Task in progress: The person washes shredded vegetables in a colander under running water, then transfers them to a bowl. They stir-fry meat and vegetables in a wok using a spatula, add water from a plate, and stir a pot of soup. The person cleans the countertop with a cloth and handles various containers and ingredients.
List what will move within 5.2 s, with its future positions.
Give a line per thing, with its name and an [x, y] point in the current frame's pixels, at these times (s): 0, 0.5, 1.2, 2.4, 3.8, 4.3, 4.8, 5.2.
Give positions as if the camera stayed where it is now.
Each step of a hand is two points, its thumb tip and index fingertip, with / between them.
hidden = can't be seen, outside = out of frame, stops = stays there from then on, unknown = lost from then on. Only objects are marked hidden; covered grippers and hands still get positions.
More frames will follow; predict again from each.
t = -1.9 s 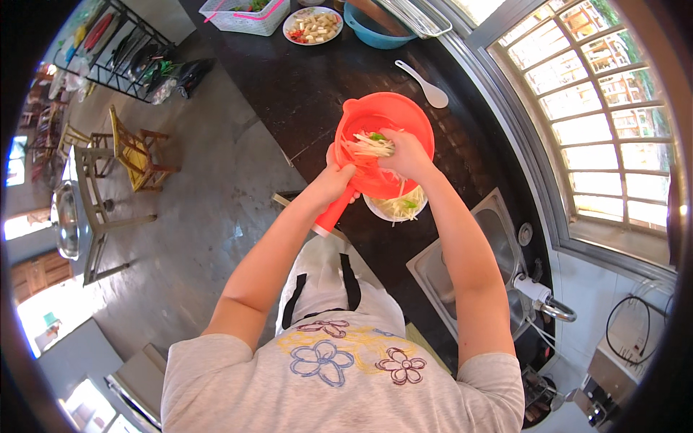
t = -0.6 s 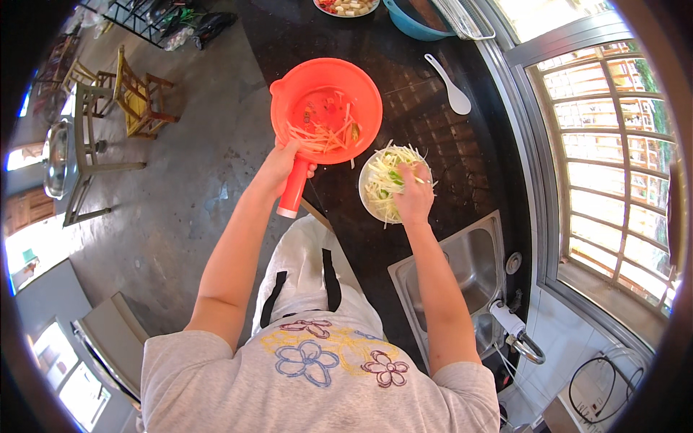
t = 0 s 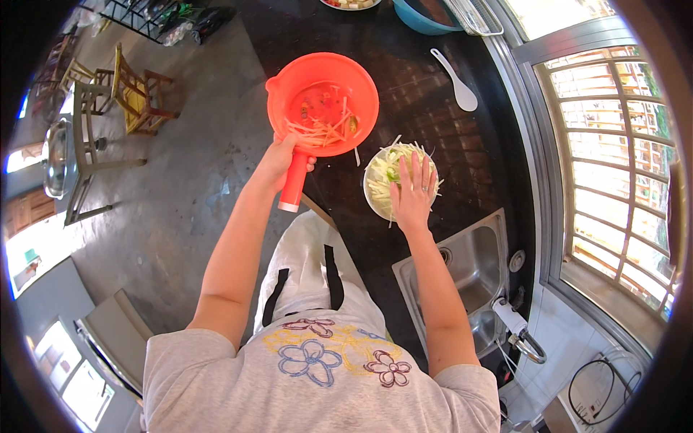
red plastic water scoop: [322, 107] [311, 100] [347, 111] [470, 190] [443, 167] [447, 171] [465, 177] [464, 174]
left hand: [301, 136]/[308, 135] [292, 132]/[299, 129] [329, 151]/[337, 144] [443, 204]/[456, 180] [428, 196]/[428, 185] [410, 195]/[415, 187] [403, 188]/[416, 178] [421, 196]/[431, 192]
right hand: [392, 187]/[401, 160] [357, 152]/[361, 153] [395, 170]/[403, 165] [423, 249]/[435, 238] [421, 235]/[436, 226] [430, 235]/[442, 228] [440, 233]/[454, 228] [441, 234]/[455, 227]

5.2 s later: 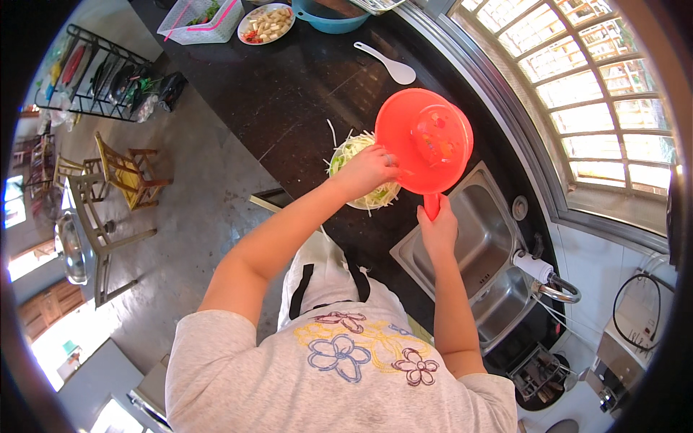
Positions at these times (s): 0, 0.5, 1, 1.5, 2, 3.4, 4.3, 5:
red plastic water scoop: [424, 143] [449, 148] [455, 129] stops
left hand: [389, 178]/[398, 172] [379, 177]/[384, 168] [339, 135]/[334, 133] [305, 174]/[302, 166] [322, 225]/[313, 223] [508, 250]/[510, 250] [498, 244]/[499, 244] [465, 255]/[471, 251]
right hand: [422, 207]/[435, 196] [428, 199]/[433, 194] [448, 171]/[450, 172] [418, 162]/[420, 152] [406, 184]/[417, 177] [519, 263]/[514, 265] [510, 268]/[507, 267] [487, 272]/[489, 266]

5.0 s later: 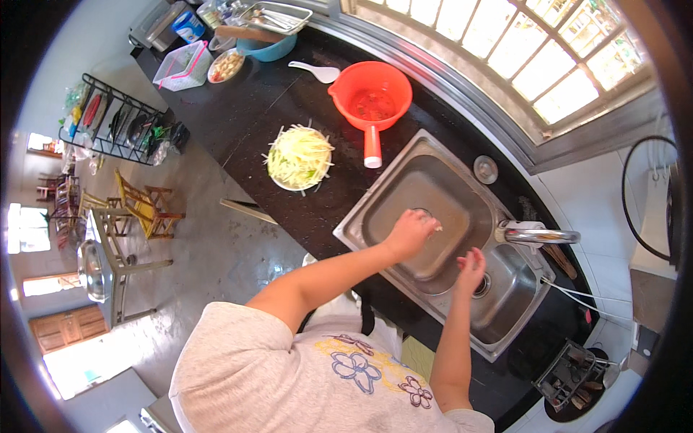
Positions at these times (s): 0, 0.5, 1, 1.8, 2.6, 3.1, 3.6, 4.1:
white bowl of shredded vegetables: [299, 158] [299, 158] [306, 164] [354, 298] outside outside outside outside
left hand: [427, 231]/[433, 225] [306, 160]/[313, 144] [284, 148]/[290, 146] [349, 261]/[356, 255] outside outside outside outside
right hand: [471, 254]/[474, 249] [337, 189]/[339, 185] [334, 185]/[336, 182] [349, 323]/[362, 320] outside outside outside outside

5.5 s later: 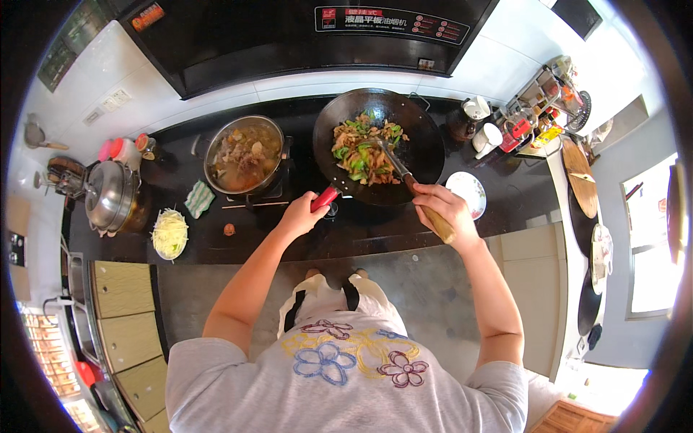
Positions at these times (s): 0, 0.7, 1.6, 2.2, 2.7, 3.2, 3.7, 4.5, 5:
metal spatula with wooden handle: [412, 184] [426, 154] [433, 165] [374, 195] [383, 156] [378, 190] [447, 158] [389, 170] [403, 177]
right hand: [425, 209]/[423, 199] [434, 163]/[439, 161] [451, 156]/[453, 161] [385, 225]/[382, 215] [386, 186]/[382, 175] [385, 219]/[380, 206] [463, 149]/[465, 154] [407, 200]/[397, 188] [412, 203]/[407, 194]

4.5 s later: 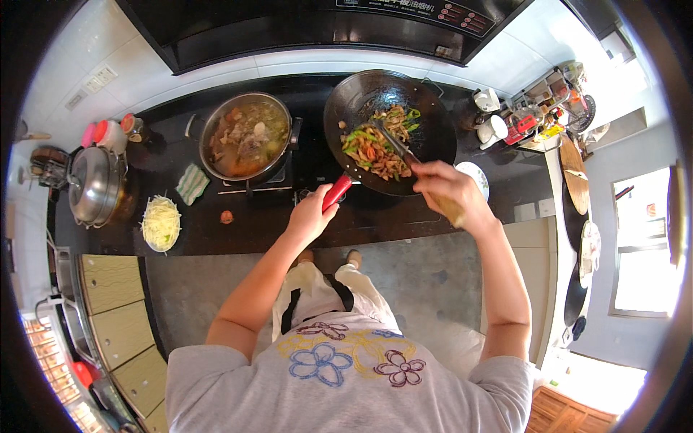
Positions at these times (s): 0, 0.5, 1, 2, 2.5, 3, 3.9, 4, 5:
metal spatula with wooden handle: [416, 165] [425, 172] [441, 146] [401, 164] [424, 167] [449, 142] [439, 168] [435, 171] [383, 181]
left hand: [336, 206]/[329, 187] [338, 206]/[331, 187] [337, 206]/[330, 186] [332, 207]/[326, 186] [327, 201]/[322, 183] [323, 201]/[319, 183] [324, 201]/[319, 184] [323, 201]/[318, 184] [317, 203]/[317, 185]
right hand: [431, 196]/[423, 185] [433, 199]/[430, 189] [460, 149]/[456, 147] [393, 196]/[390, 184] [414, 178]/[419, 174] [449, 134]/[452, 134] [438, 185]/[441, 175] [431, 188]/[433, 178] [368, 214]/[370, 205]

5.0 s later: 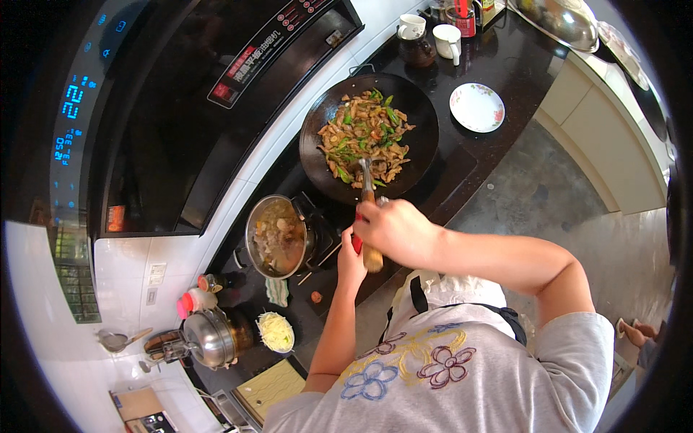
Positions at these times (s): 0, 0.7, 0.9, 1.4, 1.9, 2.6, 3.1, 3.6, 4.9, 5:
metal spatula with wooden handle: [368, 200] [395, 110] [403, 85] [374, 162] [397, 148] [379, 120] [404, 183] [390, 144] [406, 188] [406, 188]
white floral plate: [476, 107] [476, 107] [476, 107] [476, 107] [476, 107] [476, 107] [476, 107] [476, 107] [477, 107] [455, 137]
left hand: [367, 239]/[356, 226] [365, 237]/[353, 227] [365, 236]/[353, 225] [366, 237]/[354, 227] [369, 237]/[355, 225] [370, 236]/[355, 222] [370, 237]/[354, 221] [369, 237]/[354, 221] [346, 256]/[328, 245] [345, 275]/[321, 268]
right hand: [379, 234]/[373, 227] [392, 102]/[397, 103] [394, 69]/[404, 66] [392, 185]/[381, 177] [404, 161]/[400, 156] [394, 135]/[386, 131] [435, 210]/[419, 204] [411, 179]/[399, 171] [512, 125]/[509, 111] [502, 143]/[493, 126]

